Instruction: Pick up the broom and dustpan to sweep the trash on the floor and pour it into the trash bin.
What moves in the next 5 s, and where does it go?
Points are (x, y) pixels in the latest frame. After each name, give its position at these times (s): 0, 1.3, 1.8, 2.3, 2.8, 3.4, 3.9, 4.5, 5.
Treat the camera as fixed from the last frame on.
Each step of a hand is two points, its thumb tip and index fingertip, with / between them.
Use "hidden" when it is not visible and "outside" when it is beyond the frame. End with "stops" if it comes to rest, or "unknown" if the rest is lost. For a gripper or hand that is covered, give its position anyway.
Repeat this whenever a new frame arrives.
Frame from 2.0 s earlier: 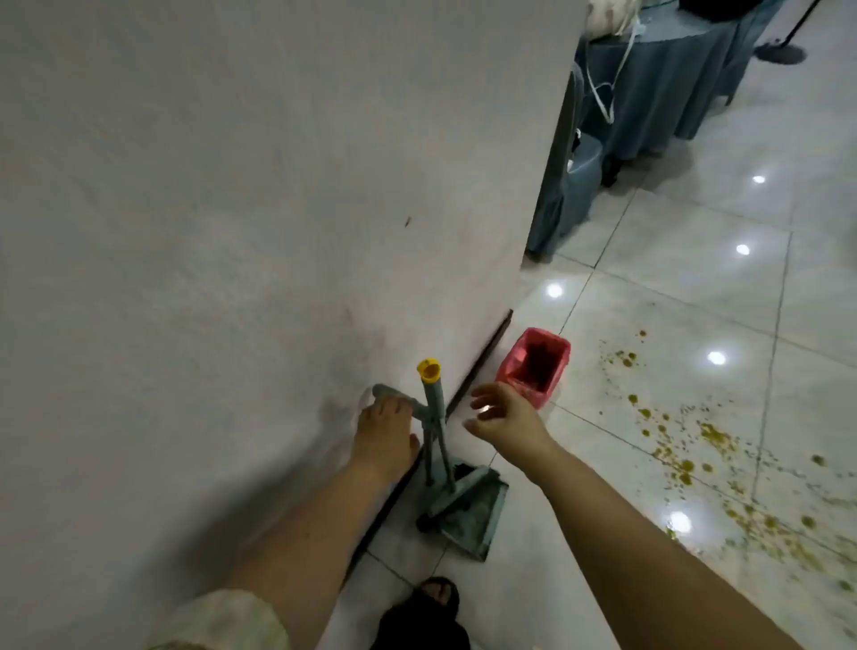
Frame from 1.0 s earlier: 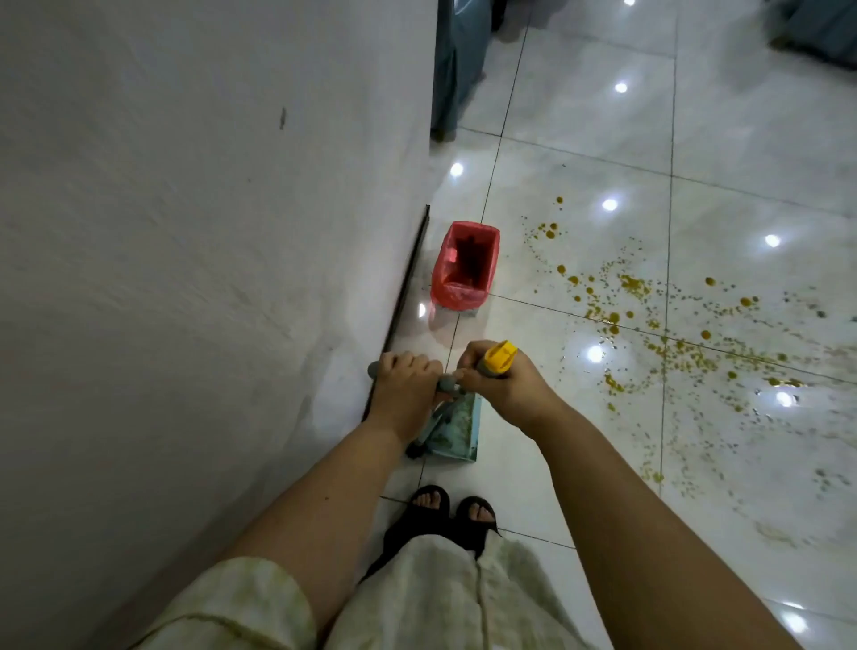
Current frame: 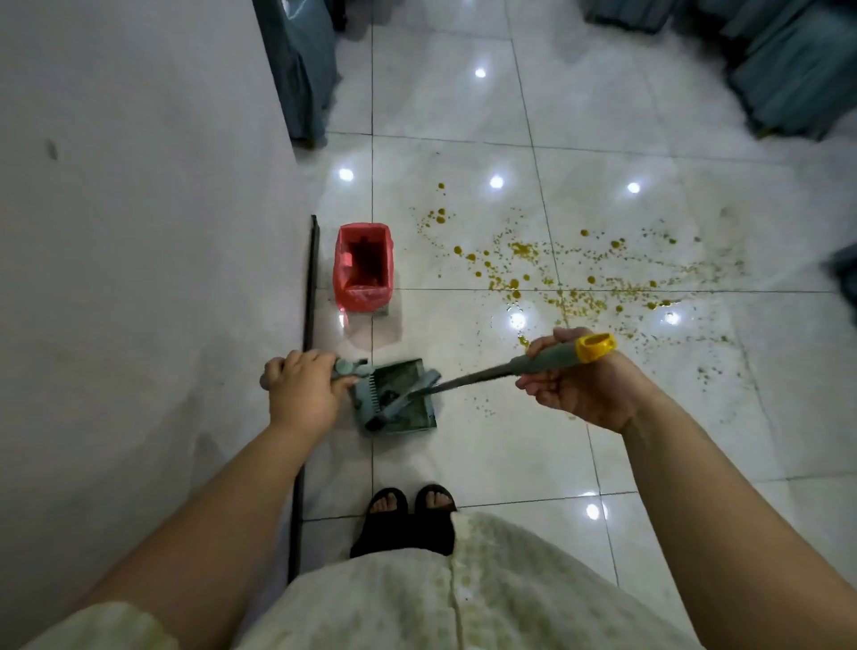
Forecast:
green broom with yellow-tipped handle: (479, 377) outside outside outside outside outside outside outside outside
green long-handled dustpan: (398, 397) outside outside outside outside outside outside outside outside
left hand: (352, 374)/(335, 372) (830, 629)/(800, 607) outside outside outside outside outside outside outside
right hand: (548, 334)/(533, 358) outside outside outside outside outside outside outside outside

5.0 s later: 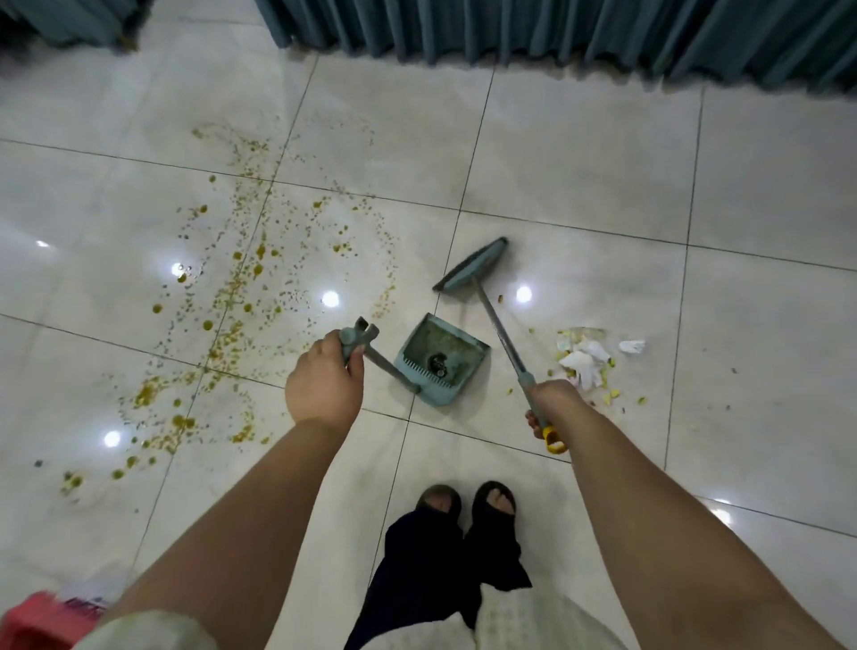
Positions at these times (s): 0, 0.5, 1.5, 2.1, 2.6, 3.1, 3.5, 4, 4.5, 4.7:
green broom with yellow-tipped handle: (506, 343) (573, 414) (675, 476) outside outside (809, 438) (696, 418) (753, 497) (667, 499) (673, 520)
green long-handled dustpan: (441, 359) (419, 378) (517, 376) (776, 301) (814, 279) (753, 266) (662, 272) (606, 310) (573, 387) (550, 401)
pile of paper and food scraps: (585, 360) (569, 383) (589, 383) (589, 383) (589, 383) (629, 372) (624, 367) (652, 375) (635, 433) (623, 455)
left hand: (354, 346)/(340, 346) (364, 349)/(351, 343) (473, 330)/(467, 319) (727, 251)/(709, 242) (789, 207)/(766, 193) (727, 204)/(713, 193) (630, 198)/(622, 186) (570, 239)/(560, 229) (511, 311)/(499, 296) (492, 320)/(484, 307)
right hand: (523, 380)/(527, 407) (588, 470)/(584, 507) (666, 584)/(658, 592) outside (854, 505)/(836, 504) (783, 500)/(755, 503) (655, 489)/(655, 486) (708, 547)/(707, 550) (651, 570)/(646, 561) (672, 605)/(663, 595)

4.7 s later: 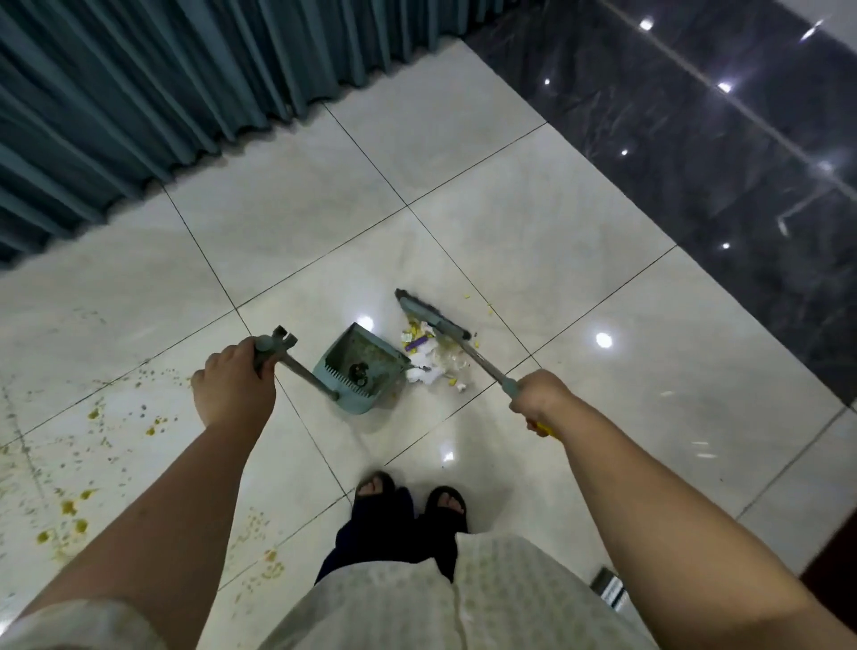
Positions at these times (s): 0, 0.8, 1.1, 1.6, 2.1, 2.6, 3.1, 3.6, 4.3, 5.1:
green broom with yellow-tipped handle: (485, 363) (431, 368) (463, 325) (440, 364) (448, 388) (455, 408) (443, 417) (387, 428) (365, 424) (365, 409)
green long-handled dustpan: (360, 369) (329, 367) (317, 365) (307, 367) (305, 372) (282, 405) (277, 436) (299, 427) stops
pile of paper and food scraps: (430, 357) (398, 358) (386, 351) (386, 351) (379, 356) (360, 383) (360, 383) (329, 411) (318, 407) (323, 408)
left hand: (267, 356)/(256, 353) (247, 351)/(239, 347) (249, 352)/(238, 348) (251, 348)/(240, 343) (255, 347)/(246, 342) (211, 378)/(209, 370) (183, 426)/(182, 419) (260, 385)/(252, 385) (257, 389)/(242, 386) (258, 391)/(241, 392)
right hand: (523, 407)/(519, 408) (477, 427)/(469, 411) (483, 382)/(481, 374) (455, 418)/(455, 414) (463, 442)/(469, 432) (475, 465)/(478, 460) (454, 475)/(461, 468) (424, 479)/(432, 478) (403, 472)/(404, 466) (404, 447)/(401, 454)

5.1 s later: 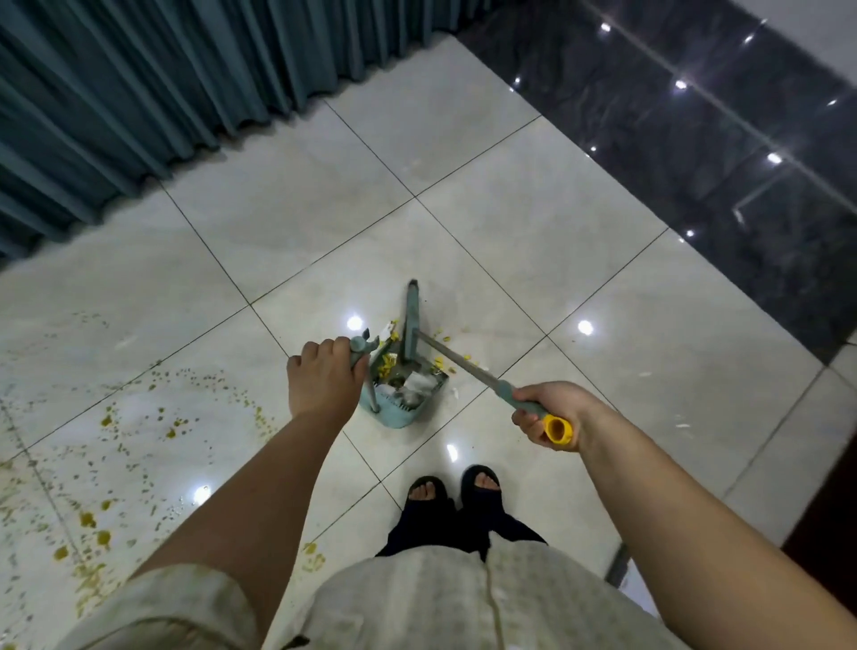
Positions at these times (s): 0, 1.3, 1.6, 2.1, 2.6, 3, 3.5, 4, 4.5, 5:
green broom with yellow-tipped handle: (470, 367) (569, 390) (574, 371) (524, 402) (518, 402) (501, 426) (505, 377) (505, 430) (516, 458) (552, 365)
green long-handled dustpan: (400, 385) (472, 459) (483, 454) (459, 446) (449, 464) (443, 463) (441, 461) (445, 462) (448, 468) (449, 454)
pile of paper and food scraps: (408, 377) (459, 446) (475, 442) (455, 436) (445, 449) (441, 449) (438, 444) (443, 453) (445, 460) (439, 445)
left hand: (362, 358)/(342, 361) (410, 491)/(395, 500) (421, 463)/(405, 467) (406, 444)/(391, 445) (412, 448)/(390, 446) (412, 449)/(391, 453) (413, 455)/(392, 436) (412, 463)/(393, 443) (412, 456)/(396, 435) (406, 444)/(399, 423)
right hand: (514, 399)/(511, 406) (650, 401)/(626, 394) (634, 410)/(617, 401) (576, 453)/(568, 443) (562, 443)/(557, 441) (544, 466)/(538, 475) (538, 425)/(532, 429) (564, 464)/(556, 473) (572, 485)/(567, 496) (586, 408)/(580, 413)

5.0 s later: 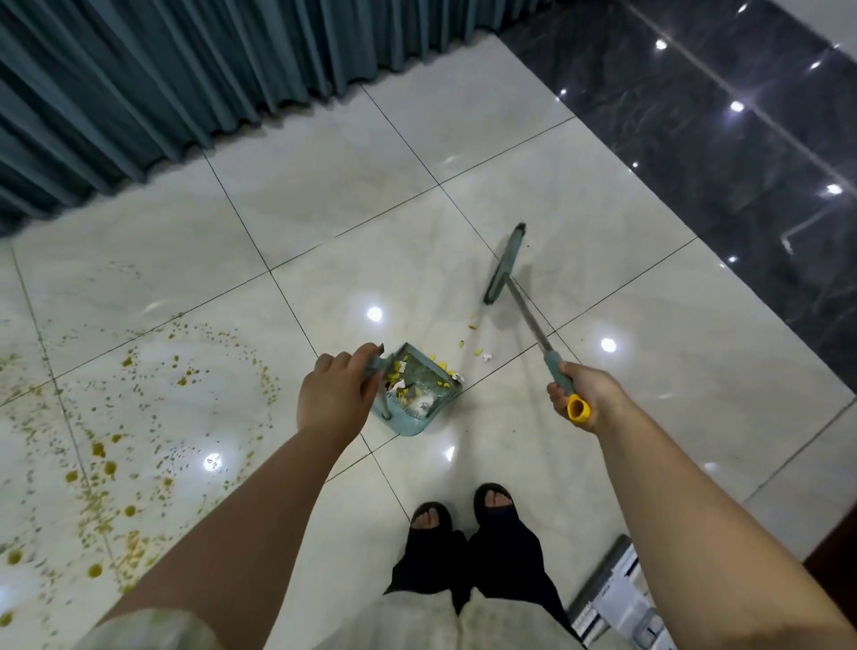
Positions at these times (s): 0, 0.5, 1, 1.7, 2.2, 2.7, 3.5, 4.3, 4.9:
green broom with yellow-tipped handle: (532, 323) (508, 387) (480, 400) (470, 394) (560, 373) (510, 437) (500, 444) (468, 367) (363, 567)
green long-handled dustpan: (415, 390) (412, 392) (412, 395) (410, 399) (438, 412) (437, 413) (426, 421) (408, 426) outside
pile of paper and food scraps: (412, 390) (414, 391) (409, 394) (409, 399) (435, 413) (437, 410) (428, 417) (406, 425) outside
left hand: (374, 374)/(371, 354) (373, 371)/(367, 348) (373, 372)/(364, 352) (372, 372)/(366, 354) (399, 383)/(395, 362) (399, 381)/(394, 362) (403, 381)/(395, 358) (357, 458)/(358, 477) outside
right hand: (560, 367)/(554, 373) (559, 432)/(550, 441) (524, 440)/(518, 451) (511, 435)/(505, 446) (587, 420)/(581, 425) (547, 469)/(553, 475) (543, 483)/(546, 474) (549, 439)/(536, 403) (498, 554)/(455, 525)

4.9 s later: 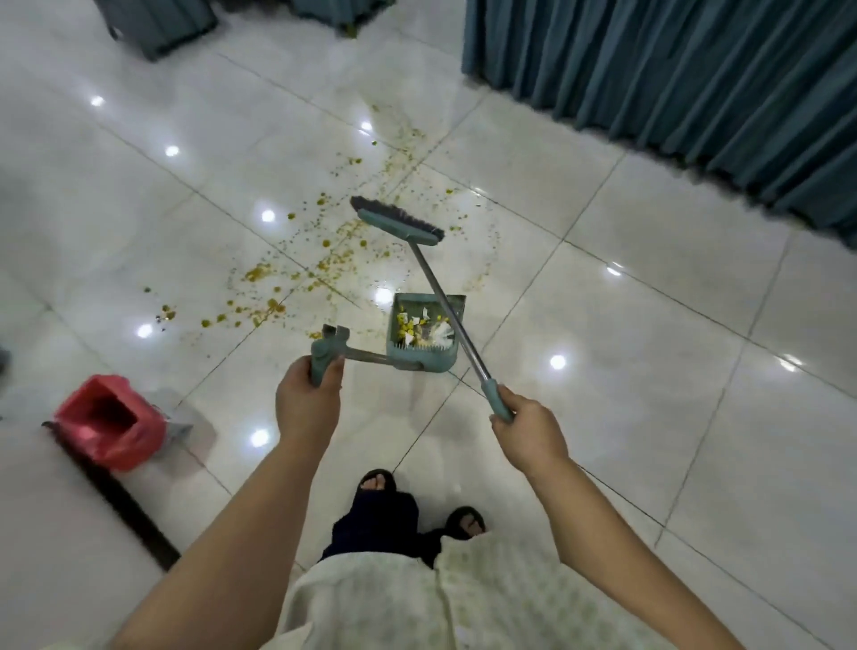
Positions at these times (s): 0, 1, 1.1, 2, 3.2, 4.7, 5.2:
green broom with yellow-tipped handle: (454, 322) outside outside outside outside outside outside
green long-handled dustpan: (424, 332) outside outside outside outside outside outside
pile of paper and food scraps: (424, 331) outside outside outside outside outside outside
left hand: (337, 356)/(335, 375) outside outside outside outside outside outside
right hand: (495, 414)/(497, 380) (43, 391)/(51, 363) (30, 385)/(41, 357) (37, 299)/(40, 285) (54, 281)/(58, 268) (93, 295)/(93, 283) (97, 295)/(97, 283)

